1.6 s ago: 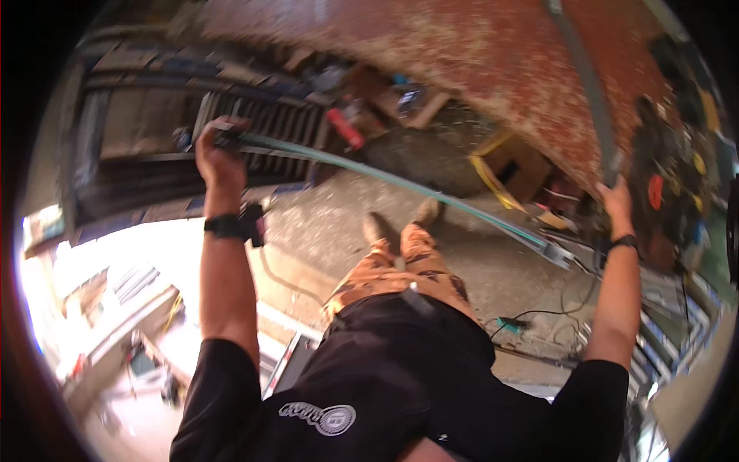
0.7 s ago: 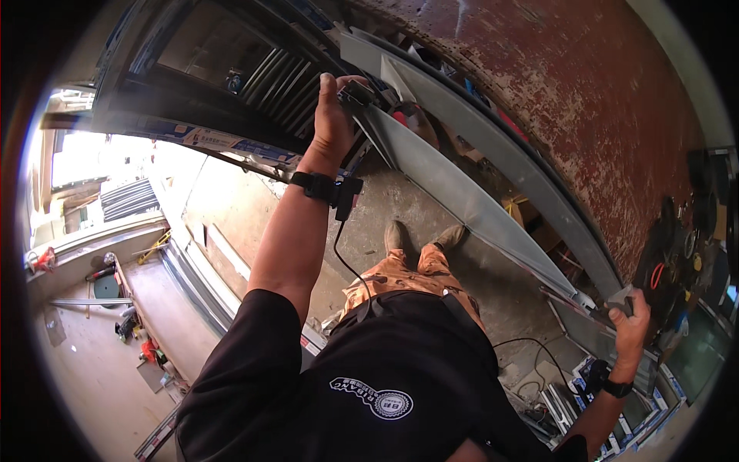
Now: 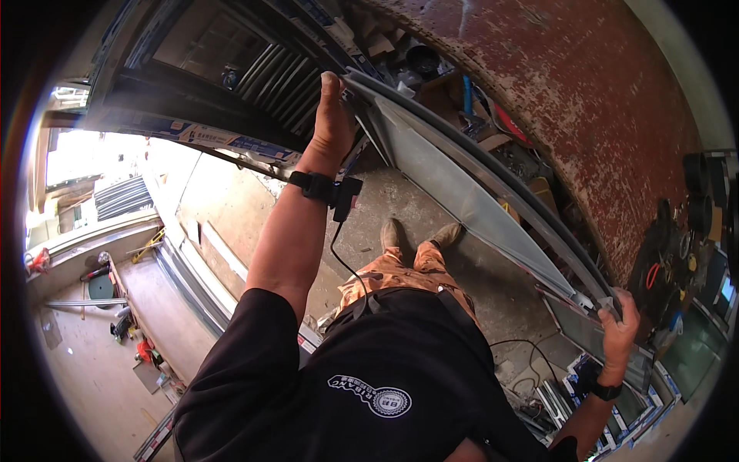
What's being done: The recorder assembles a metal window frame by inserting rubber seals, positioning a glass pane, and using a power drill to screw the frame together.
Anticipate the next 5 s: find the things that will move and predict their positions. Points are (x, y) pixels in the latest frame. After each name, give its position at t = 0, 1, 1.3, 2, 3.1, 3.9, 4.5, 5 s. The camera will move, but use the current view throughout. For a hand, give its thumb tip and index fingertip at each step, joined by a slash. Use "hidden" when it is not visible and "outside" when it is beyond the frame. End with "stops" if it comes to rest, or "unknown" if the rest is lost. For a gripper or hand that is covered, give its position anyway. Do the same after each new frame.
glass window sash with metal frame: (462, 191) (470, 190) (475, 199) (473, 196) (496, 226) (541, 204) (578, 196) (598, 213)
long gray metal rail: (497, 167) (499, 168) (494, 175) (496, 180) (497, 218) (544, 192) (583, 179) (611, 186)
left hand: (318, 74)/(361, 74) (313, 69)/(361, 64) (308, 72)/(358, 66) (346, 75)/(370, 80) (322, 75)/(343, 76) (379, 20)/(387, 30) (521, 38)/(513, 1) (592, 234)/(602, 220)
right hand: (599, 309)/(615, 293) (589, 348)/(608, 313) (592, 329)/(611, 303) (590, 314)/(606, 292) (562, 311)/(593, 282) (588, 275)/(598, 270) (596, 243)/(602, 239) (661, 293)/(658, 293)

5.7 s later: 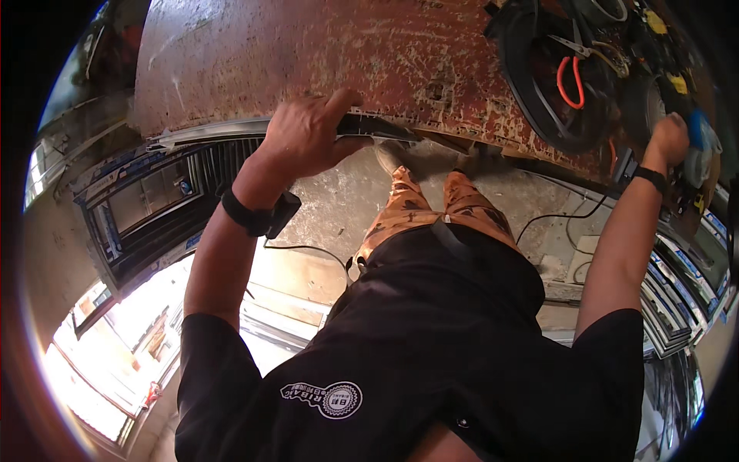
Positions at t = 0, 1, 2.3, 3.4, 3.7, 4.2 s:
glass window sash with metal frame: (266, 133) (259, 140) (216, 146) (250, 135) stops
long gray metal rail: (254, 128) (237, 137) (211, 143) (236, 134) stops
left hand: (360, 141)/(351, 105) (371, 131)/(362, 104) (373, 129)/(368, 108) (373, 134)/(369, 104) (351, 151)/(343, 128) (340, 151)/(331, 127)
right hand: (672, 113)/(674, 114) (397, 118)/(379, 109) (394, 116)/(382, 107) (389, 125)/(385, 109) (424, 105)/(429, 77) (633, 39)/(632, 42)

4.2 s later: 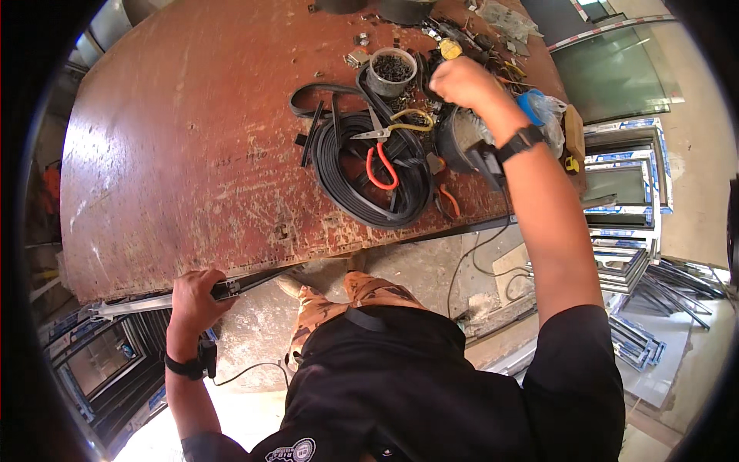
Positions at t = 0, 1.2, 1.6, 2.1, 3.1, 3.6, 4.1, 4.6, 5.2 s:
glass window sash with metal frame: (167, 304) (177, 286) stops
long gray metal rail: (156, 304) (167, 289) stops
yellow cordless drill: (456, 55) (456, 55) (456, 55) (456, 55) (471, 68) (464, 69) (525, 45) (483, 100) (359, 265)
small metal screw: hidden hidden (408, 97) (351, 126) hidden hidden hidden (282, 152) (163, 289)
left hand: (232, 299)/(219, 283) (235, 308)/(223, 270) (309, 250)/(305, 216) (310, 126)/(344, 119) (414, 135)/(409, 134) (411, 117)/(412, 110) (386, 91)/(386, 91) (271, 155)/(274, 156) (144, 297)/(154, 290)
right hand: (431, 86)/(434, 87) (422, 107)/(424, 107) (403, 88)/(404, 86) (375, 111)/(351, 96) (473, 71)/(476, 48) (455, 72)/(453, 55) outside unknown

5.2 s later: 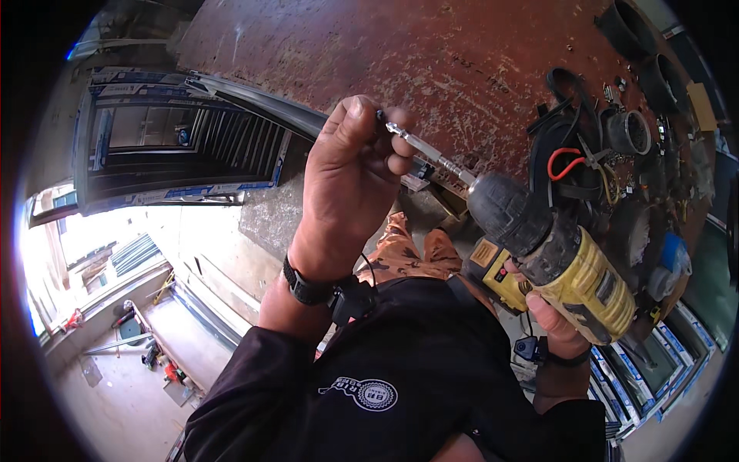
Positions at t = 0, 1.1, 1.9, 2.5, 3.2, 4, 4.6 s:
glass window sash with metal frame: (289, 115) (289, 115) (363, 155) (366, 157) (374, 160) (355, 157) (352, 155)
yellow cordless drill: (554, 263) (535, 283) (491, 273) (500, 270) (507, 269) (517, 270) (526, 267)
small metal screw: (382, 118) (393, 148) (383, 190) (388, 191) (394, 198) (401, 200) (419, 213)
left hand: (344, 103)/(365, 108) (428, 162)/(417, 104) (388, 179)/(382, 148) (388, 181)/(385, 152) (390, 183)/(390, 153) (387, 190)/(397, 157) (368, 181)/(390, 155)
right hand: (531, 292)/(536, 245) (516, 300)/(547, 262) (472, 293)/(481, 260) (479, 291)/(488, 259) (496, 293)/(498, 262) (500, 276)/(516, 257) (505, 277)/(514, 252)

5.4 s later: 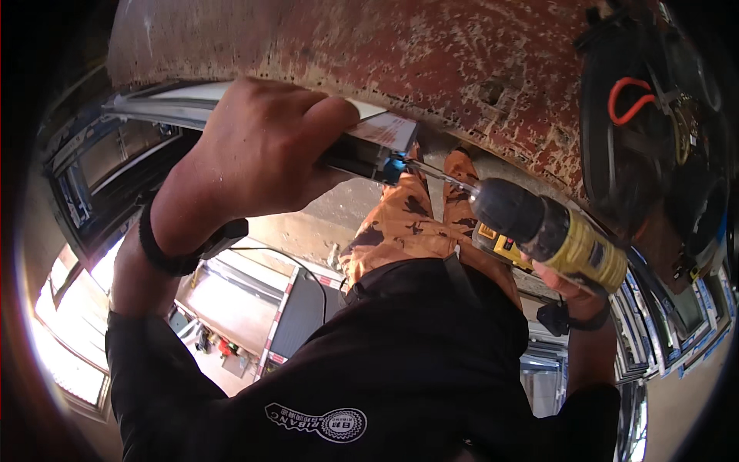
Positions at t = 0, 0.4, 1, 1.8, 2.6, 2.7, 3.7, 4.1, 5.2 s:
glass window sash with metal frame: (300, 115) (255, 115) (184, 153) (239, 108) (216, 213) (216, 213) (278, 187) (300, 205) (414, 204)
long gray metal rail: (202, 115) (191, 122) (174, 128) (245, 66) (208, 212) (204, 215) (214, 218) (199, 231) (388, 209)
yellow cordless drill: (554, 237) (540, 225) hidden hidden hidden hidden hidden hidden hidden
left hand: (322, 163)/(338, 127) (323, 155)/(330, 120) (372, 157)/(374, 75) (122, 96)/(138, 74) (202, 329)/(199, 307) (211, 337)/(208, 315) (308, 329)/(294, 318) (366, 335)/(308, 318) (520, 264)/(513, 239)
right hand: (535, 249)/(539, 222) (511, 255)/(543, 208) unknown

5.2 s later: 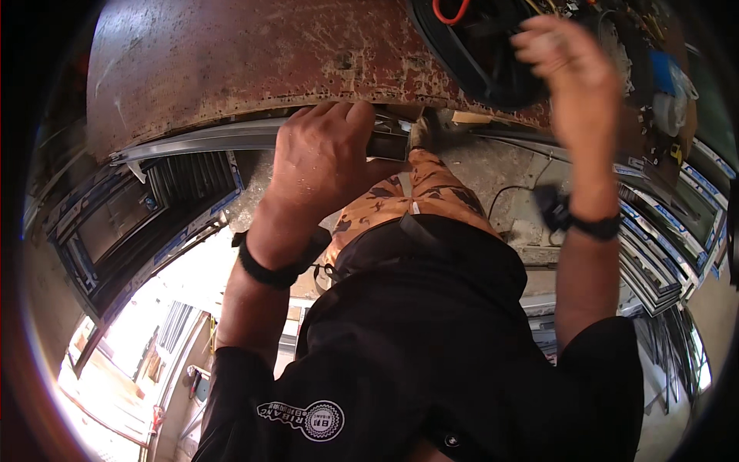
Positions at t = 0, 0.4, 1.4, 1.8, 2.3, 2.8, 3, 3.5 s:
glass window sash with metal frame: (266, 133) (262, 140) (245, 137) (241, 140) (243, 141) (248, 141) stops
small white plastic clip: hidden (411, 131) (406, 131) (414, 132) (411, 137) (413, 130) (414, 128) (425, 125)
small white plastic clip: hidden (443, 134) (418, 154) (423, 163) (419, 165) (419, 157) (438, 163) (420, 154)
left hand: (399, 166)/(357, 134) (377, 168)/(375, 123) (369, 168)/(365, 124) (367, 173)/(375, 123) (363, 159)/(355, 133) (377, 160)/(389, 116) (374, 160)/(388, 117) (373, 162)/(372, 130)
right hand: (542, 37)/(534, 21) (422, 137)/(426, 125) (409, 168)/(421, 145) (412, 167)/(429, 154) (409, 164)/(427, 151) (415, 159)/(430, 147) (436, 167)/(446, 152) (436, 155)/(422, 150)

